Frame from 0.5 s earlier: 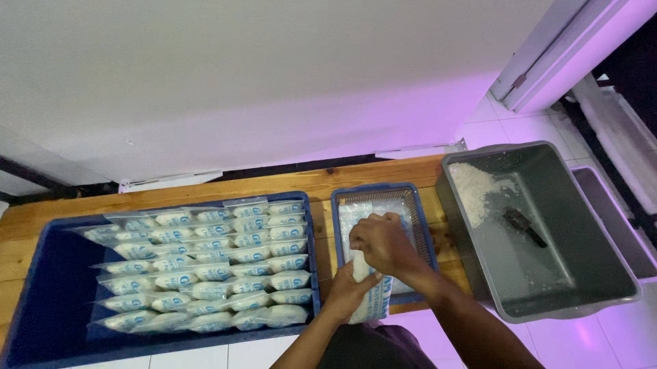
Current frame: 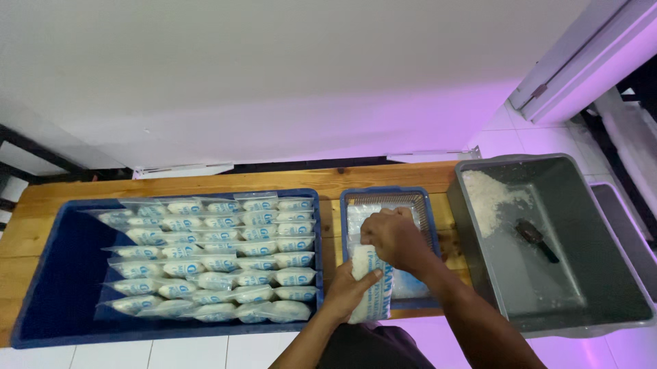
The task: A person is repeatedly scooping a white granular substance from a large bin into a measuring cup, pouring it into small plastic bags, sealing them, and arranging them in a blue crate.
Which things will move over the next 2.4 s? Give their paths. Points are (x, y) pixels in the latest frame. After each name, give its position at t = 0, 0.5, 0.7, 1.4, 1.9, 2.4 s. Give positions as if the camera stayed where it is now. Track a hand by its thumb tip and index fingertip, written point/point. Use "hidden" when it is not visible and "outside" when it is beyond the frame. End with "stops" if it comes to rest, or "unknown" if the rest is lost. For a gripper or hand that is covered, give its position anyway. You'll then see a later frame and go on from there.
blue-printed plastic bag of white granules: (371, 283) (351, 279) (325, 283) (193, 283) (185, 280) (127, 266)
left hand: (380, 271)/(379, 261) (363, 268)/(364, 261) (336, 276)/(340, 262) (199, 273)/(200, 257) (187, 263)/(201, 258) (137, 265)/(147, 249)
right hand: (368, 236)/(367, 244) (352, 232)/(358, 232) (335, 235)/(342, 237) (201, 298)/(202, 298) (179, 311)/(182, 302) (138, 257)/(158, 227)

